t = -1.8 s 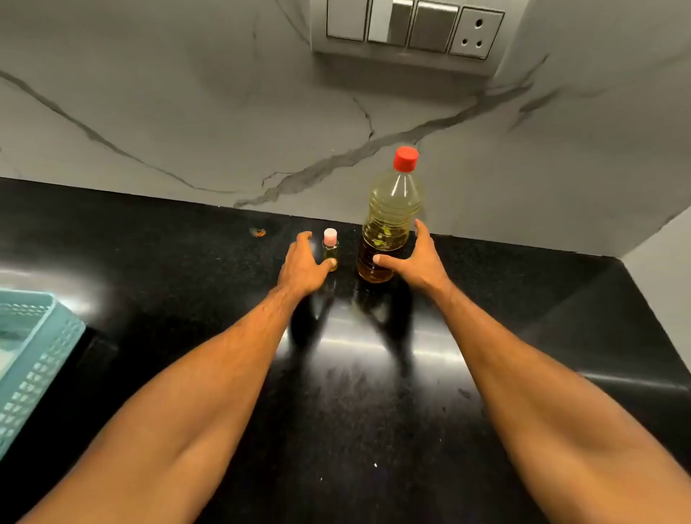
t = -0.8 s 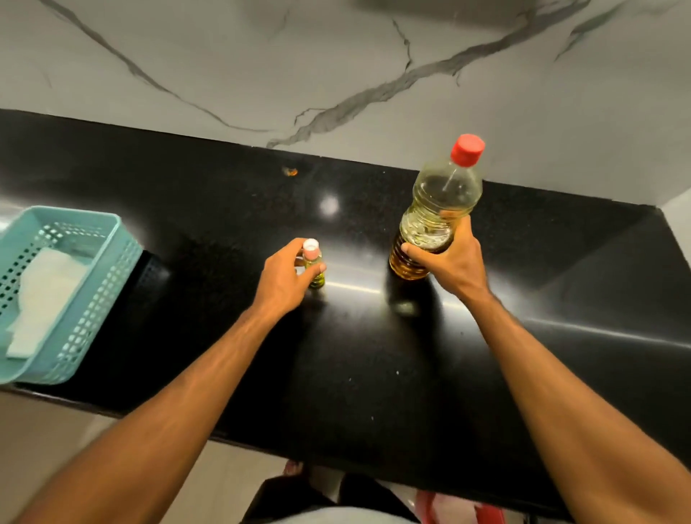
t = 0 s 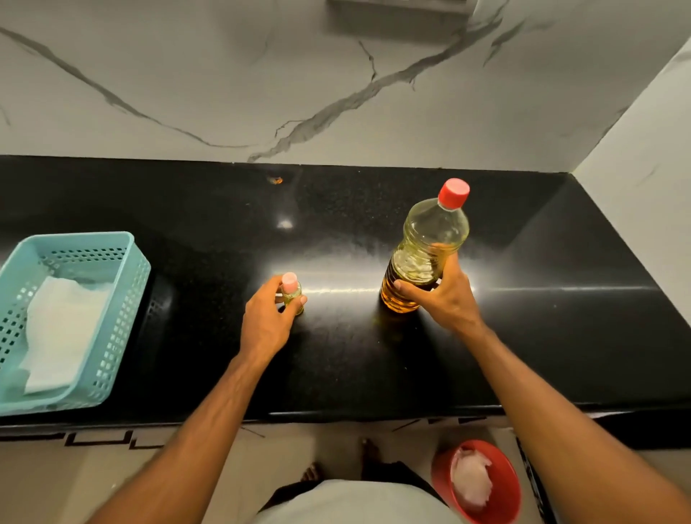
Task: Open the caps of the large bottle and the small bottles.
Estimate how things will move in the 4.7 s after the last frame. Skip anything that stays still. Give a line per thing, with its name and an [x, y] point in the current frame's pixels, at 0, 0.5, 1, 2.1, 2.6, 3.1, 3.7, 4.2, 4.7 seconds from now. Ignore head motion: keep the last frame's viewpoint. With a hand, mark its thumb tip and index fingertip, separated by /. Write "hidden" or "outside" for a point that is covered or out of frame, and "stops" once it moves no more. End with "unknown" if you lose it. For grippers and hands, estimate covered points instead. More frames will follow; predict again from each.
red bottle cap: [455, 191] [449, 194] [460, 191] [461, 190] [467, 188] [454, 169] [354, 261] [351, 267] [347, 269]
left hand: [305, 299]/[295, 285] [407, 208]/[401, 182] [472, 194]/[468, 184] [471, 200]/[461, 172] [479, 203]/[462, 166] [459, 180]/[448, 154] [351, 262]/[340, 251] [352, 270]/[339, 261] [313, 263]/[297, 248]
right hand: [396, 283]/[425, 246] [397, 285]/[427, 248] [398, 283]/[431, 249] [397, 282]/[434, 249] [397, 282]/[433, 250] [396, 281]/[432, 253] [395, 281]/[431, 251] [397, 282]/[430, 252] [409, 298]/[449, 273]

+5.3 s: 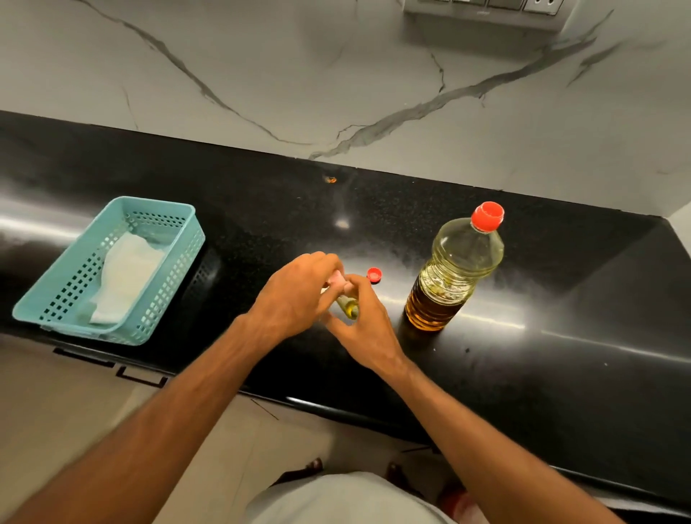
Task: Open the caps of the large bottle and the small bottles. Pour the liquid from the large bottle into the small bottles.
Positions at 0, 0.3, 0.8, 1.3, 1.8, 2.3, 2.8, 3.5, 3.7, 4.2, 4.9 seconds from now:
small clear bottle: [347, 303] [352, 308] [364, 296] [374, 281] [372, 277] [370, 275] [371, 277] [373, 282] [372, 276] [357, 268] [368, 214]
small pink cap: [336, 281] [343, 275] [356, 266] [369, 256] [366, 250] [362, 244] [306, 279] [309, 281] stops
left hand: [346, 283]/[337, 278] [367, 279]/[335, 283] [386, 267]/[347, 278] [360, 264]/[366, 225] [379, 258]/[378, 225] [373, 248]/[364, 231] [310, 279]/[302, 267] [325, 286]/[307, 265] [345, 274]/[335, 257] [370, 268]/[359, 245] [386, 214]/[368, 180]
right hand: [318, 313]/[336, 287] [319, 303]/[327, 306] [333, 292]/[344, 299] [343, 272]/[355, 282] [344, 271]/[341, 276] [338, 269]/[339, 268] [342, 273]/[357, 282] [346, 278]/[354, 283] [345, 271]/[354, 274] [328, 287]/[342, 243] [434, 285]/[475, 246]

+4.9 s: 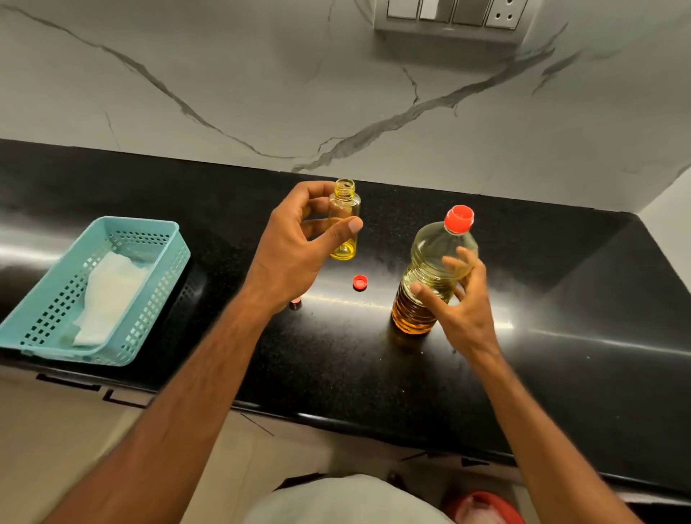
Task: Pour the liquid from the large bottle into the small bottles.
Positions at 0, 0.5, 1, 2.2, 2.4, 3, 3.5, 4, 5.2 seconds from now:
large plastic oil bottle: [432, 273] [440, 254] [473, 144] hidden hidden hidden hidden hidden hidden
small clear bottle: [344, 221] [345, 212] [362, 164] hidden hidden hidden hidden hidden hidden
left hand: [360, 221]/[343, 189] [362, 211]/[341, 177] [382, 163]/[358, 118] unknown
right hand: [415, 288]/[453, 248] [414, 261]/[446, 229] [447, 193]/[481, 115] unknown

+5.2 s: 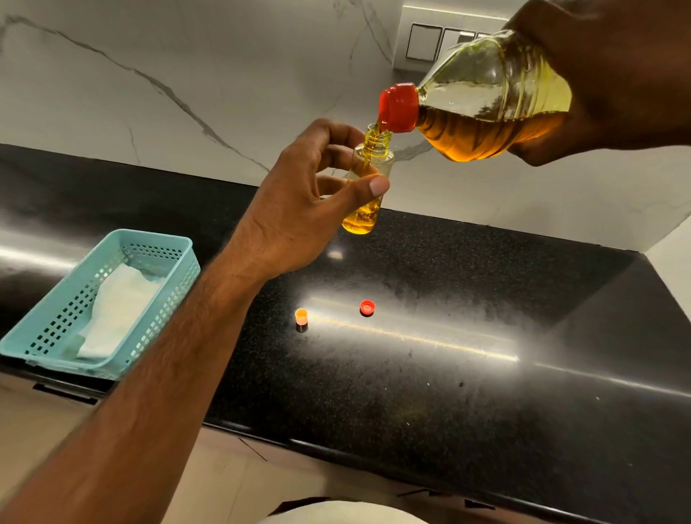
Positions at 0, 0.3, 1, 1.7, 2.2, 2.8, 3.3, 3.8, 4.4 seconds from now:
large plastic oil bottle: hidden hidden hidden hidden hidden hidden [483, 196] [452, 258] [428, 273]
small clear bottle: hidden hidden hidden hidden hidden hidden [384, 187] [366, 235] [331, 247]

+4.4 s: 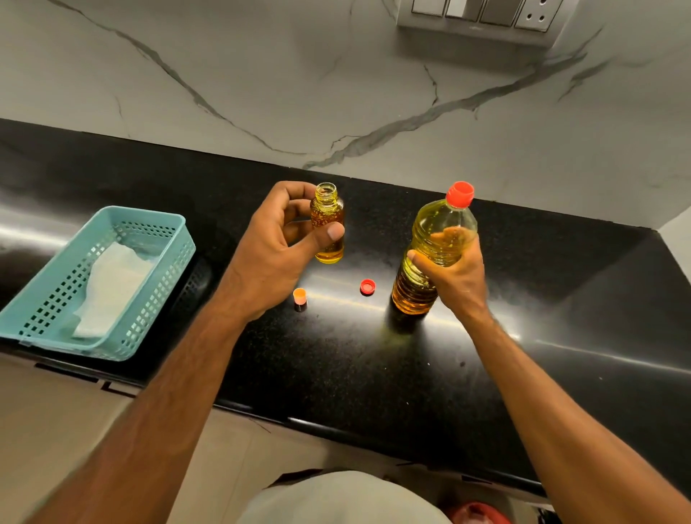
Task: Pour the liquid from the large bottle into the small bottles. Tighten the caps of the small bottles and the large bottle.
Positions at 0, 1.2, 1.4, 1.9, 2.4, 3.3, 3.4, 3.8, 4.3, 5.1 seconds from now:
small clear bottle: [327, 225] [234, 223] [232, 220] [267, 211] [283, 217] [302, 225] [301, 225] [298, 226] [296, 223] [308, 225]
small pink cap: [299, 296] [303, 273] [304, 268] [290, 139] [300, 166] [313, 174] [313, 173] [305, 180] [302, 176] [299, 216]
left hand: [342, 228]/[325, 193] [271, 226]/[250, 194] [270, 223]/[254, 190] [300, 213]/[286, 183] [313, 212]/[302, 179] [328, 220]/[317, 186] [329, 220]/[316, 187] [326, 222]/[315, 185] [323, 219]/[314, 187] [338, 222]/[322, 189]
right hand: [411, 257]/[443, 234] [304, 305]/[298, 301] [304, 268]/[291, 265] [290, 145]/[294, 118] [288, 171]/[285, 148] [302, 184]/[346, 170] [303, 179]/[318, 151] [293, 171]/[284, 126] [303, 179]/[296, 168] [277, 172]/[284, 146]

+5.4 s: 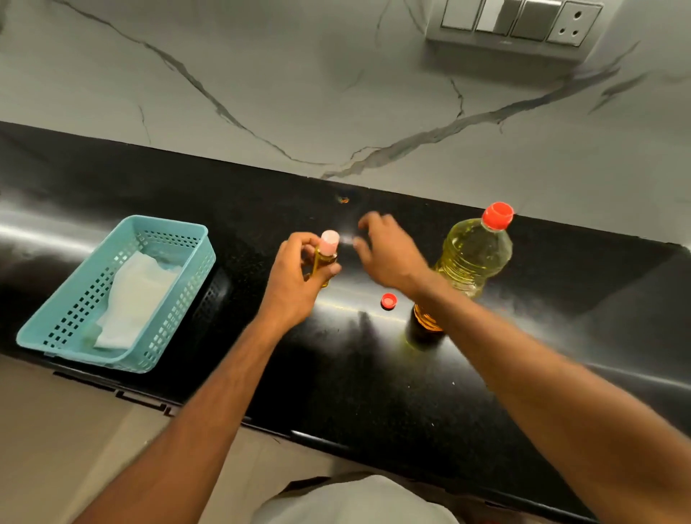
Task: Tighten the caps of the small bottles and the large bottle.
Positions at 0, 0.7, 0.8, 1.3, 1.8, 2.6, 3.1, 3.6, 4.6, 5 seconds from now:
large plastic oil bottle: [462, 268] [462, 268] [462, 268] [462, 268] [466, 271] [468, 270] [473, 270] [476, 273] [439, 286] hidden
small clear bottle: [324, 265] [315, 291] [316, 293] stops
red bottle cap: [389, 301] [378, 282] [377, 279] [530, 158] [532, 209] [528, 210] [528, 209] [530, 213] hidden hidden
small pink cap: [329, 241] [314, 271] [314, 273] [316, 276] [316, 276] [316, 276] [316, 276] [316, 276] [316, 276] hidden
left hand: [338, 268]/[322, 244] [322, 293]/[311, 276] [323, 296]/[312, 278] [326, 287]/[300, 258] [499, 272]/[463, 208] [498, 262]/[467, 215] [504, 263]/[468, 216] [497, 264]/[470, 219] [205, 287]/[192, 275] [144, 351]/[134, 335]
right hand: [354, 238]/[362, 227] [377, 295]/[370, 291] [370, 283]/[365, 278] [508, 169]/[513, 154] [508, 218]/[506, 198] [487, 219]/[489, 199] [489, 214]/[494, 199] [485, 220]/[492, 197] [303, 243]/[314, 221] [128, 271]/[133, 257]

